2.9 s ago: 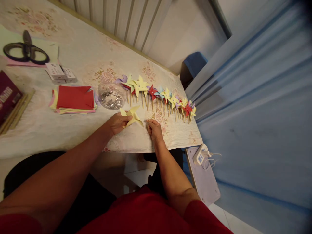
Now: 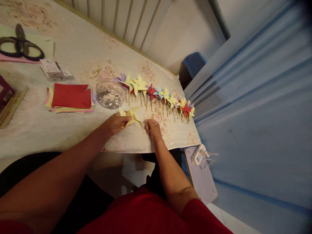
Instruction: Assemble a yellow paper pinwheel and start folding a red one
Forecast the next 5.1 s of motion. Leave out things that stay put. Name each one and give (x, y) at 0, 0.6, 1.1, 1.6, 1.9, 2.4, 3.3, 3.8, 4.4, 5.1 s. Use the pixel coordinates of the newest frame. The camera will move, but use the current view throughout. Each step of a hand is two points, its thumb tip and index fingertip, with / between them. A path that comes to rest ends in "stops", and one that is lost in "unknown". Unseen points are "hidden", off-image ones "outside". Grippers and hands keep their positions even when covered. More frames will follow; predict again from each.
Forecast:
yellow paper pinwheel: (132, 117) (134, 118) (133, 121) (128, 123) (129, 124) (129, 124) (131, 123) (132, 121) (132, 116) (131, 116)
thin wooden stick: (148, 121) (145, 123) (140, 127) (135, 128) (135, 129) (135, 130) (137, 138) (137, 138) (135, 127) (134, 126)
left hand: (133, 119)/(132, 116) (135, 121)/(134, 117) (134, 123)/(132, 123) (132, 123)/(129, 122) (132, 123)/(129, 122) (132, 123)/(129, 122) (133, 123)/(130, 121) (135, 123)/(133, 121) (134, 119)/(131, 116) (132, 116)/(129, 113)
right hand: (147, 119)/(146, 122) (144, 124)/(143, 119) (139, 126)/(140, 126) (133, 127)/(135, 127) (133, 127)/(135, 128) (133, 127)/(135, 128) (133, 127)/(136, 128) (134, 126)/(136, 128) (135, 129)/(137, 129) (136, 131)/(137, 134)

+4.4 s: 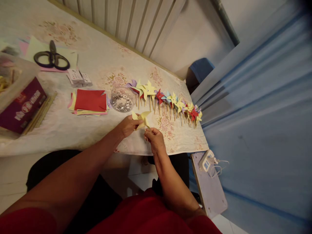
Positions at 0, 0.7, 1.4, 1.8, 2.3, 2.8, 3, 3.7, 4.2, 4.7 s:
yellow paper pinwheel: (142, 119) (141, 119) (143, 114) (143, 113) (140, 113) (139, 113) stops
left hand: (145, 122)/(141, 119) (143, 119)/(139, 116) (143, 120)/(138, 121) (143, 122)/(140, 124) (142, 125)/(141, 127) (144, 126)/(142, 127) (145, 126)/(142, 127) (144, 124)/(143, 127) (145, 128)/(143, 127) (145, 129)/(143, 127)

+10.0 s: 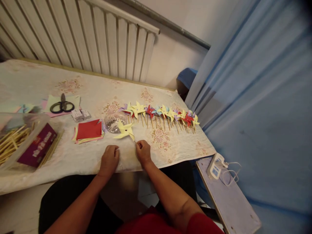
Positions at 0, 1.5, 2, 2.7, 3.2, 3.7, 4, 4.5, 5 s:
left hand: (117, 150)/(118, 149) (105, 146)/(103, 147) stops

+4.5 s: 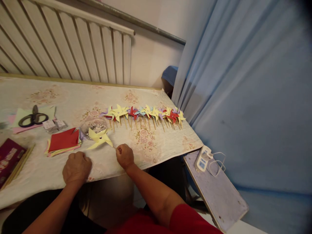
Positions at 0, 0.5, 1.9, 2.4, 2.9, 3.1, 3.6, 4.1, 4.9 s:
yellow paper pinwheel: (100, 138) (104, 142) (128, 121) (132, 113) stops
thin wooden stick: (113, 148) (117, 150) (134, 132) (135, 125) stops
right hand: (118, 150)/(117, 151) (121, 153)/(120, 154) (137, 137)/(135, 139) (138, 129)/(135, 130) (137, 128)/(134, 128) stops

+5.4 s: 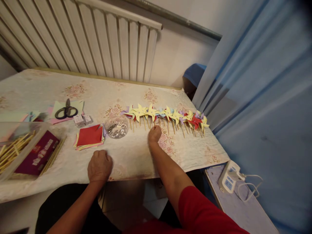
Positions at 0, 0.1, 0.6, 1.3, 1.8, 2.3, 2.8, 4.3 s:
right hand: (155, 129)/(153, 127) (155, 129)/(152, 127) (155, 129)/(152, 127) (152, 136)/(149, 134) (152, 137)/(150, 135) (152, 137)/(150, 136) (153, 137)/(150, 136) (151, 147)/(149, 147)

